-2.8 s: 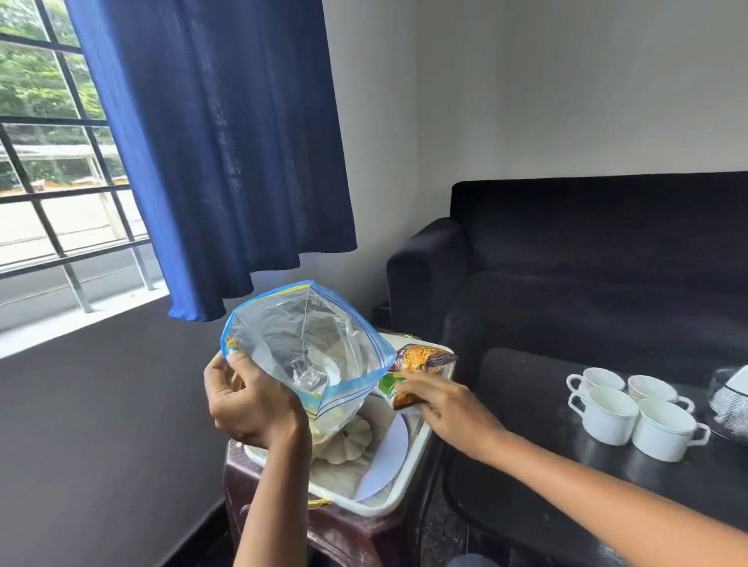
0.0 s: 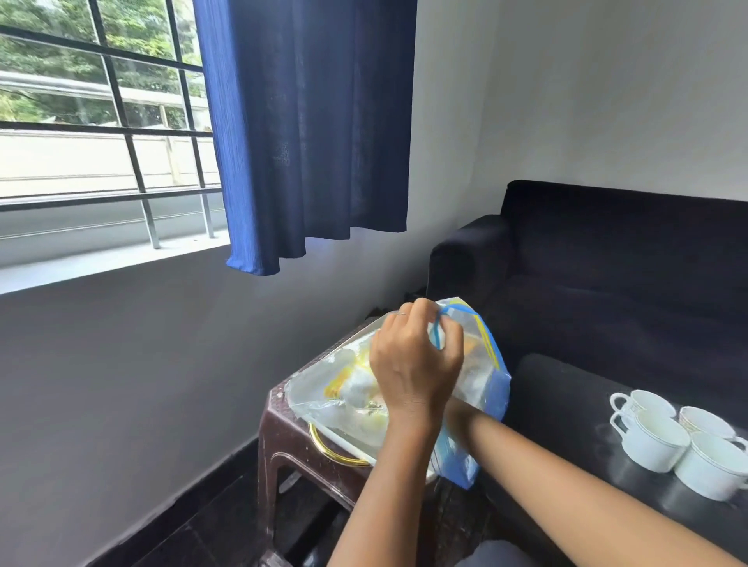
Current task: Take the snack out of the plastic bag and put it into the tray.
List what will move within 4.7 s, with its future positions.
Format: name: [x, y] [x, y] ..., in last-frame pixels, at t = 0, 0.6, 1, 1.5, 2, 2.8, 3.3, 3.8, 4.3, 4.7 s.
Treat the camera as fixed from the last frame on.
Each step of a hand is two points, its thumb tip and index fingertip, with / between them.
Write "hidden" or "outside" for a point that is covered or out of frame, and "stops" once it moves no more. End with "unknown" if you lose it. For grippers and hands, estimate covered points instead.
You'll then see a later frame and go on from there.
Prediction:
clear zip bag with blue seal: [368, 386] [367, 386] [372, 366] [306, 319] [314, 311] [547, 399] [542, 355] [563, 430] [515, 351] [593, 354]
yellow Zoff soya chunks packet: [365, 383] [450, 374] [508, 355] [425, 420] [400, 428] [391, 424] stops
left hand: [440, 320]/[438, 321] [412, 314]/[415, 317] [361, 306]/[368, 302] [283, 283]/[283, 262] [325, 279]/[325, 251] [590, 371]/[625, 349] [607, 363]/[541, 271] [578, 386]/[546, 359] [545, 372]/[572, 357] [597, 397]/[551, 314]
right hand: [425, 380]/[408, 377] [467, 372]/[454, 363] [547, 360]/[544, 345] [450, 422]/[449, 416] [419, 412]/[420, 411] [569, 327]/[552, 317] [586, 346]/[560, 323] [583, 375]/[560, 361] [573, 395]/[534, 319] [691, 423]/[638, 344]

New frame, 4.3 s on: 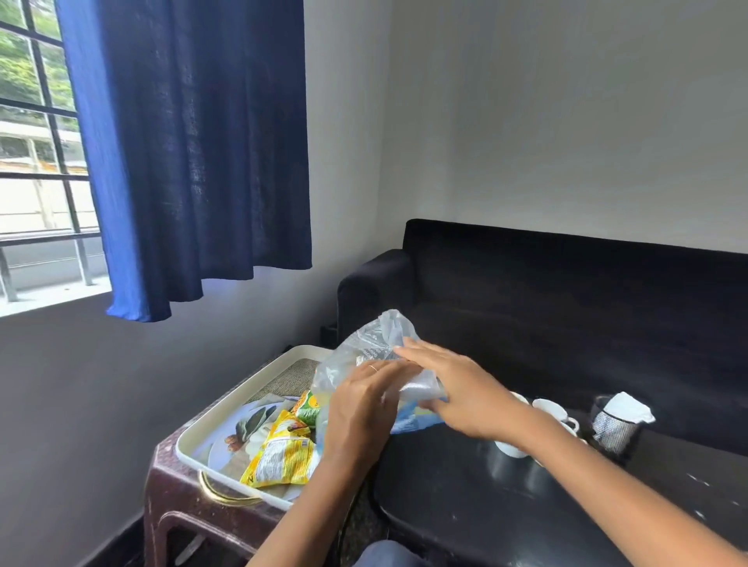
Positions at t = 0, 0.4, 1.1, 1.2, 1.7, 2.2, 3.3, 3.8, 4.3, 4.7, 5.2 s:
clear zip bag with blue seal: [376, 368] [429, 363] [466, 395] [470, 402] [594, 450] [677, 455] outside outside outside outside outside
left hand: [399, 382]/[417, 367] [430, 396]/[400, 334] [482, 407]/[474, 386] [483, 425]/[469, 385] [616, 497]/[586, 427] outside/[705, 460] unknown
right hand: [423, 399]/[390, 340] [497, 406]/[456, 351] [468, 477]/[482, 391] [489, 491]/[480, 398] [608, 493]/[600, 438] [706, 495]/[663, 429] unknown

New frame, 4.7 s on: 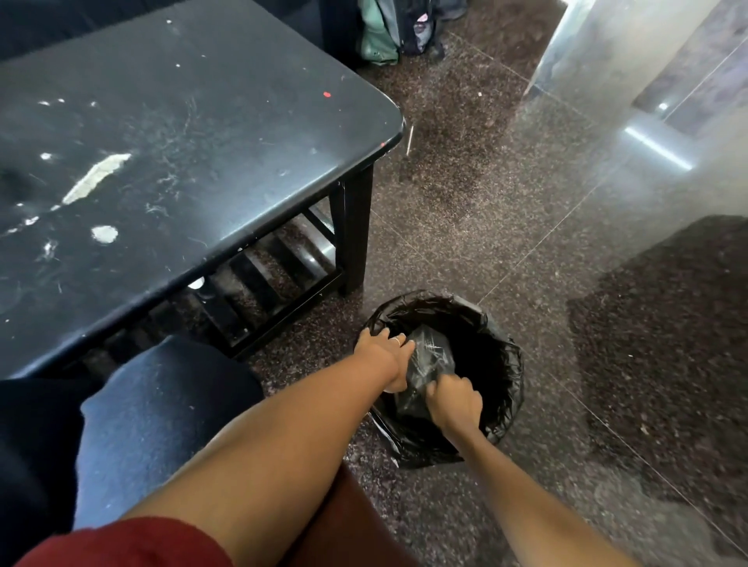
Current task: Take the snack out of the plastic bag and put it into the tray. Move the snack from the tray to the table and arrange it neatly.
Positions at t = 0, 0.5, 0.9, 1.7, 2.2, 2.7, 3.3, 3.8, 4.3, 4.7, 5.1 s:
left hand: [402, 376]/[414, 334] [418, 341]/[426, 280] [367, 293]/[355, 201] unknown
right hand: [435, 381]/[440, 388] [449, 348]/[450, 307] [379, 267]/[379, 191] unknown

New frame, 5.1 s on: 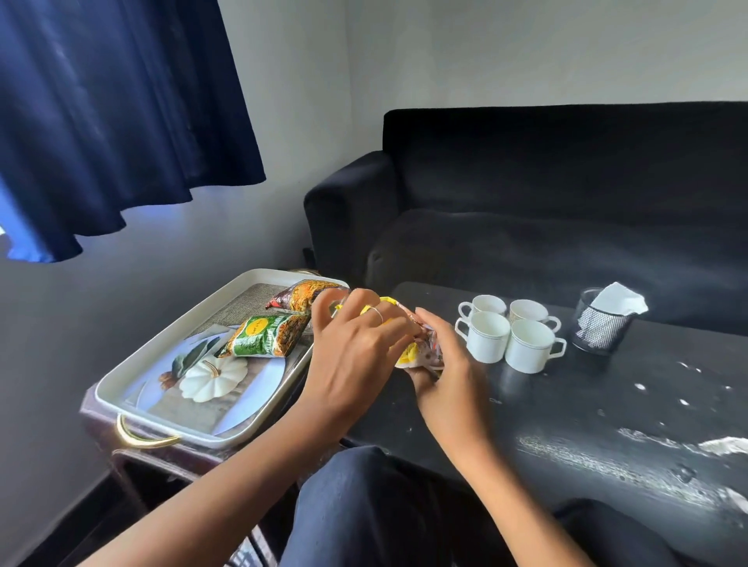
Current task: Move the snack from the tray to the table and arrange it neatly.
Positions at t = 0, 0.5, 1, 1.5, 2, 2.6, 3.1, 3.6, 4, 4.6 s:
yellow Zoff soya chunks packet: [409, 339] [417, 318] [401, 333] [386, 324] [415, 359] [419, 357] [412, 353] [392, 351] [390, 356] [399, 344]
left hand: [409, 329]/[410, 332] [402, 328]/[407, 325] [410, 330]/[421, 350] [378, 322]/[381, 313] [409, 350]/[411, 331] [403, 336]/[402, 332] [379, 309]/[381, 312] [358, 299]/[367, 307] [359, 302]/[366, 310] [359, 285]/[365, 295]
right hand: [411, 368]/[414, 312] [443, 358]/[441, 306] [428, 364]/[426, 324] [393, 342]/[409, 303] [416, 342]/[428, 322] [420, 335]/[442, 325] [424, 331]/[438, 326] [449, 321]/[438, 314] [447, 327]/[449, 326] [472, 317]/[476, 316]

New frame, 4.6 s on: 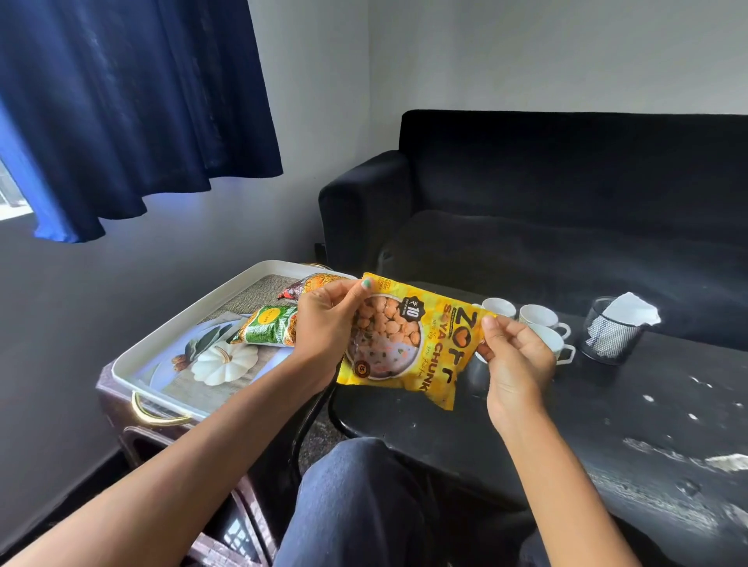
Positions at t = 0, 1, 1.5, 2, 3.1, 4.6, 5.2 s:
yellow Zoff soya chunks packet: [409, 340] [440, 320] [449, 320] [430, 301] [482, 377] [458, 392] [442, 368]
left hand: [373, 278]/[379, 289] [379, 342]/[387, 347] [384, 347]/[392, 353] [384, 349]/[391, 346] [468, 367]/[466, 365] [452, 459]/[457, 391] [434, 420]/[441, 364]
right hand: [484, 318]/[488, 317] [480, 337]/[482, 329] [494, 329]/[499, 326] [459, 340]/[478, 300] [518, 317]/[518, 300] [463, 455]/[463, 393] [438, 423]/[446, 365]

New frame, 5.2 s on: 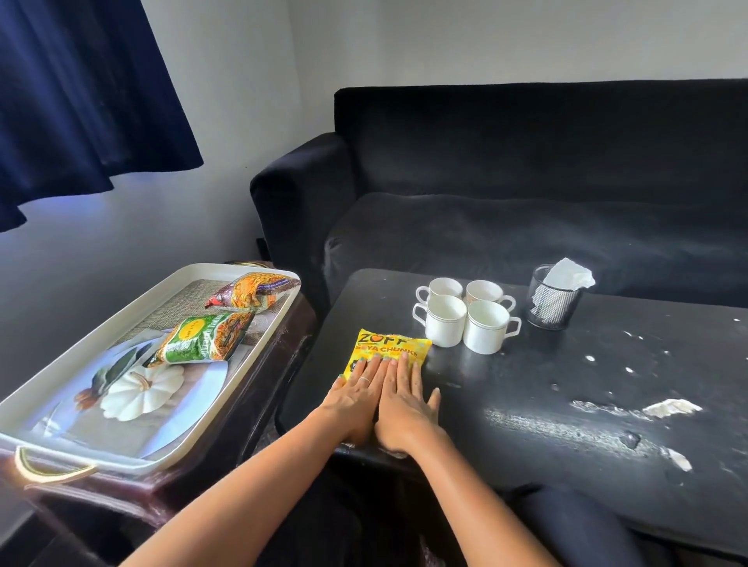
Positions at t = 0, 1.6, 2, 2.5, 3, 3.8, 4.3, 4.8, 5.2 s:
yellow Zoff soya chunks packet: [387, 362] [338, 383] [338, 383] [338, 383] [338, 383] [383, 371] [382, 371] [398, 376] [398, 376]
green snack packet: hidden [186, 338] [184, 340] [257, 314] [334, 338] [465, 389] [448, 384] [434, 372] [434, 372]
left hand: [388, 415]/[391, 355] [188, 333]/[184, 349] [202, 330]/[217, 335] [265, 298]/[269, 304] [338, 321]/[347, 320] [387, 420]/[373, 370] [390, 427]/[380, 379] [369, 380]/[359, 333] [282, 336]/[254, 298]
right hand: [392, 417]/[396, 356] [208, 361]/[223, 299] [203, 357]/[213, 302] [266, 356]/[298, 314] [337, 342]/[345, 325] [465, 395]/[471, 389] [453, 391]/[469, 379] [430, 378]/[434, 350] [304, 330]/[296, 307]

